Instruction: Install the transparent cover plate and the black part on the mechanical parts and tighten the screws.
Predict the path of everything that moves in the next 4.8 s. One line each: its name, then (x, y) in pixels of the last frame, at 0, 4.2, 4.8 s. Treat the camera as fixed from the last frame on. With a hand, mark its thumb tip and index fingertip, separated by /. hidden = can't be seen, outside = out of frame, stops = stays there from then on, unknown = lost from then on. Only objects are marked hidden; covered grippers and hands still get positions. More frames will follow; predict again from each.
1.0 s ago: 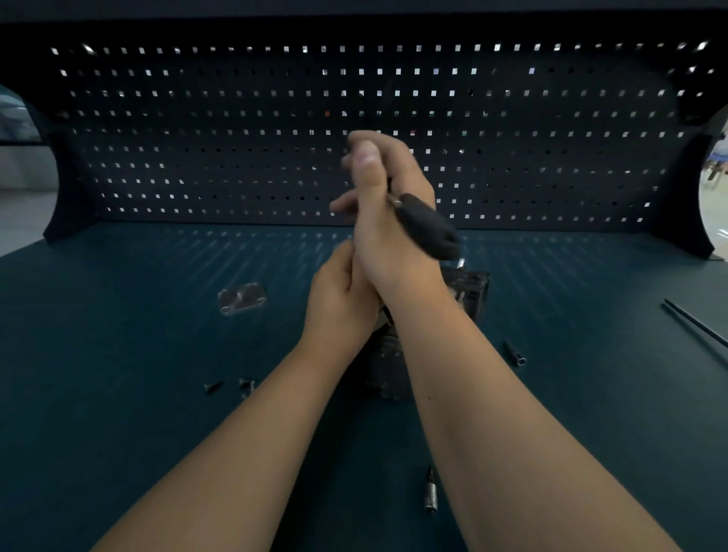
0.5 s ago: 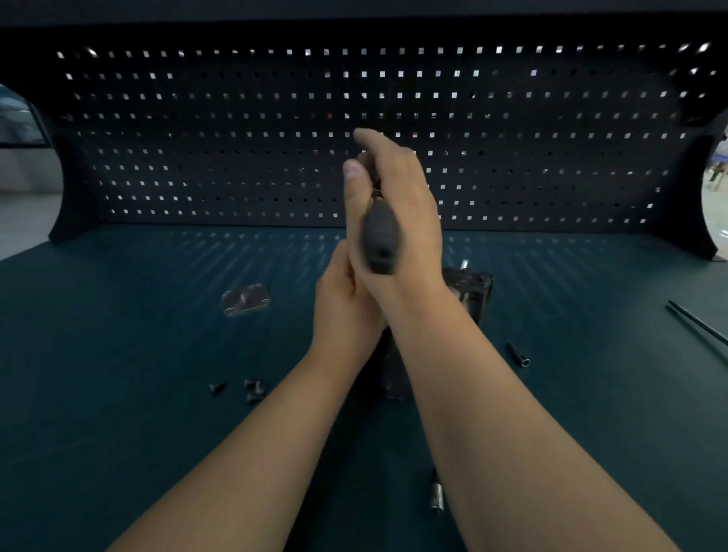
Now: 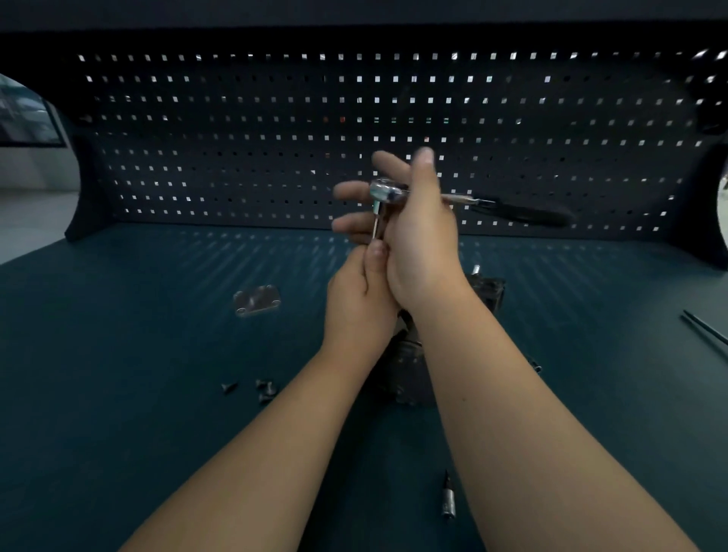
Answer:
ratchet wrench with extension: (438, 198) (390, 225) (439, 210)
left hand: (374, 244)/(398, 266) (385, 284)/(385, 244) (378, 239)/(398, 266)
right hand: (419, 153)/(373, 155) (374, 176)/(357, 172) (395, 167)/(372, 165)

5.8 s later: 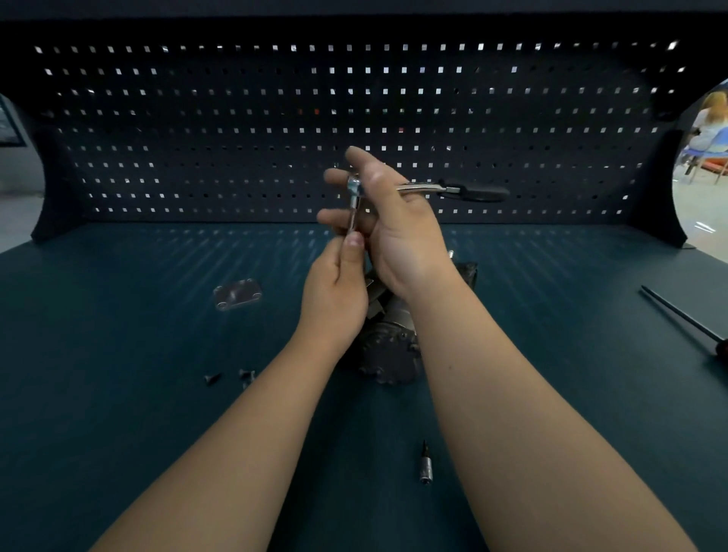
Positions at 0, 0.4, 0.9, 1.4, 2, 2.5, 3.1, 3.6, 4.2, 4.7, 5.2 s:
ratchet wrench with extension: (412, 189) (388, 200) (399, 183) (397, 206) (429, 197) (400, 220) (416, 190) (430, 197) (336, 217) (436, 209) (403, 194)
left hand: (348, 231)/(372, 252) (356, 239)/(376, 255) (350, 224)/(383, 239) (349, 238)/(372, 251) (355, 231)/(380, 241) (354, 247)/(374, 262) (353, 231)/(366, 274) (314, 273)/(337, 282) (316, 276)/(324, 280) (348, 280)/(353, 272) (341, 277)/(360, 282)
right hand: (367, 162)/(348, 153) (344, 180)/(345, 148) (365, 175)/(346, 161) (334, 181)/(339, 152) (406, 151)/(325, 174) (355, 164)/(354, 155) (362, 158)/(343, 163) (370, 168)/(352, 169) (339, 159)/(327, 153) (386, 160)/(349, 162) (345, 162)/(333, 176)

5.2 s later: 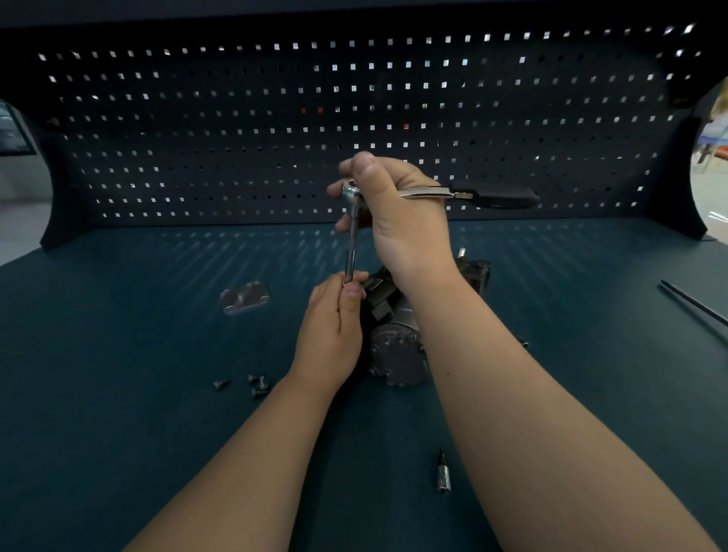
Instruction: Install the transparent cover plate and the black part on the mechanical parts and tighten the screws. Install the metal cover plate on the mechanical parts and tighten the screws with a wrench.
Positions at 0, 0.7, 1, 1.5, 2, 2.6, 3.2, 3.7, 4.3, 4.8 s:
ratchet wrench with extension: (415, 192) (414, 208) (406, 216) (563, 258) (565, 308) (561, 323) (536, 358) (549, 362) stops
square metal cover plate: (245, 297) (245, 297) (245, 297) (245, 297) (245, 297) (245, 297) (245, 297) (245, 297) (249, 295) (271, 305)
bunch of dark screws: (259, 386) (259, 386) (259, 386) (259, 386) (259, 386) hidden hidden (225, 374) hidden hidden
left hand: (350, 280)/(370, 284) (358, 294)/(363, 303) (361, 295)/(362, 283) (350, 290)/(343, 268) (275, 380)/(257, 349) (288, 362)/(262, 375) (266, 352)/(251, 397) (218, 354)/(224, 351) (254, 305)/(224, 298) (271, 308)/(248, 306)
right hand: (353, 161)/(340, 175) (357, 154)/(349, 158) (356, 158)/(344, 156) (514, 243)/(518, 255) (515, 306)/(529, 319) (543, 319)/(577, 316) (535, 321)/(532, 310) (352, 382)/(342, 382) (282, 385)/(269, 394) (340, 386)/(324, 394)

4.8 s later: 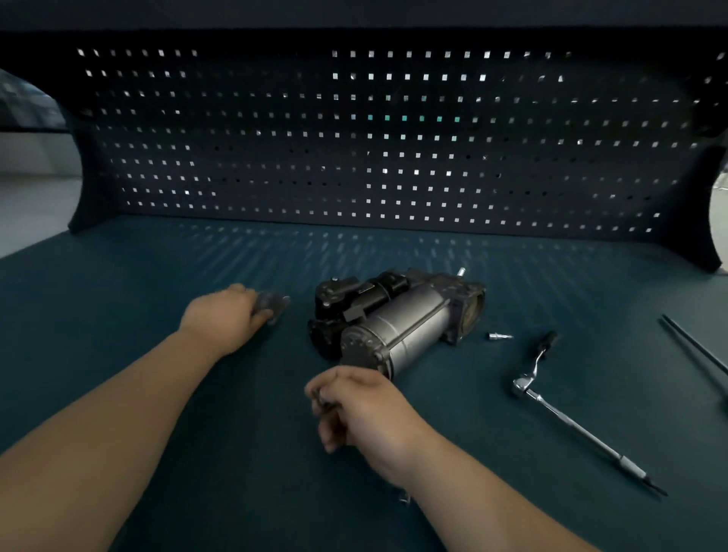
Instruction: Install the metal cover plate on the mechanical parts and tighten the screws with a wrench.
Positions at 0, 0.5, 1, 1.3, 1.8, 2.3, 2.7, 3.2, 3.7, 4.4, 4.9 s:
square metal cover plate: (271, 305) (283, 312) (332, 298) (500, 257) (487, 268) (453, 281) (439, 237) (450, 207) (422, 209) (417, 223) (410, 231)
compressor motor assembly: (397, 319) (397, 319) (397, 319) (401, 318) (400, 318) (376, 334) (357, 304) (342, 295) (327, 287) (337, 295) (344, 304)
left hand: (270, 308)/(249, 305) (282, 311)/(252, 323) (312, 279)/(312, 291) (369, 333)/(341, 298) (398, 391)/(372, 306) (327, 406)/(320, 315) (311, 360)/(303, 281) (278, 334)/(279, 278) (245, 258)/(257, 260) (267, 233)/(285, 258) (266, 230)/(281, 253)
right hand: (320, 393)/(302, 400) (340, 391)/(323, 392) (355, 280)/(354, 315) (511, 264)/(508, 270) (502, 277)/(499, 274) (471, 271)/(473, 288) (463, 230)/(467, 245) (469, 201)/(466, 212) (442, 201)/(434, 206) (439, 218)/(438, 232) (423, 228)/(421, 246)

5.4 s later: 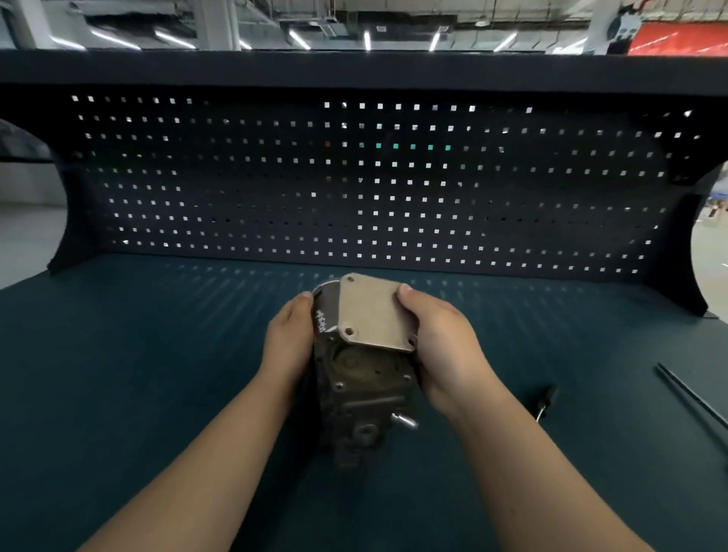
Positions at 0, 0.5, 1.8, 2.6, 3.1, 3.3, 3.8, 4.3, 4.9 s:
square metal cover plate: (378, 313) (372, 343) (334, 381) (339, 363) (328, 364) (325, 366) (344, 368) (308, 368) (320, 368)
compressor motor assembly: (362, 373) (366, 387) (332, 388) (330, 396) (326, 391) (329, 392) (347, 396) (322, 391) (324, 394)
left hand: (311, 295)/(328, 307) (336, 314)/(341, 306) (347, 436)/(322, 336) (345, 430)/(321, 329) (325, 402)/(320, 330) (325, 402)/(324, 332) (343, 407)/(347, 330) (308, 408)/(318, 335) (318, 416)/(324, 334)
right hand: (388, 287)/(368, 295) (381, 320)/(380, 331) (338, 463)/(335, 343) (352, 322)/(344, 341) (357, 318)/(353, 322) (411, 331)/(380, 321) (373, 345)/(360, 342) (376, 308)/(372, 325) (350, 343)/(338, 333)

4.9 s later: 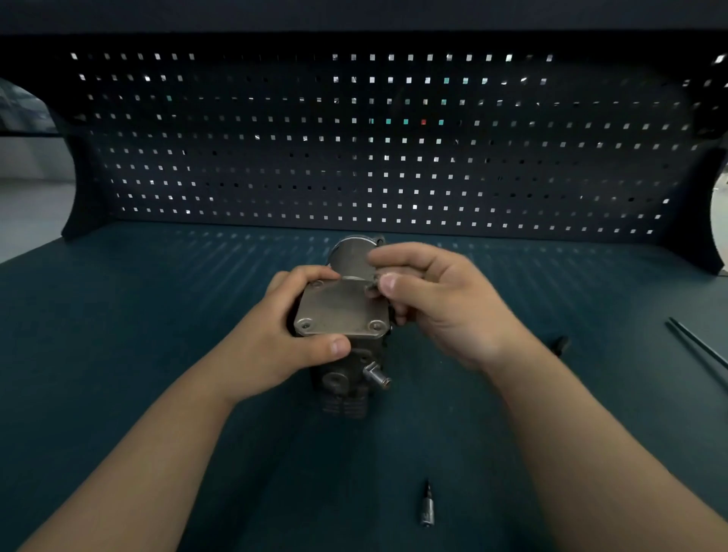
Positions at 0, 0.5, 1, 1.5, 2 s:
left hand: (343, 349)/(345, 278) (341, 353)/(346, 277) (350, 349)/(345, 275) (342, 333)/(344, 277) (342, 331)/(342, 279)
right hand: (371, 284)/(361, 272) (366, 314)/(363, 314) (358, 320)/(358, 324) (376, 325)/(364, 324) (368, 318)/(371, 323)

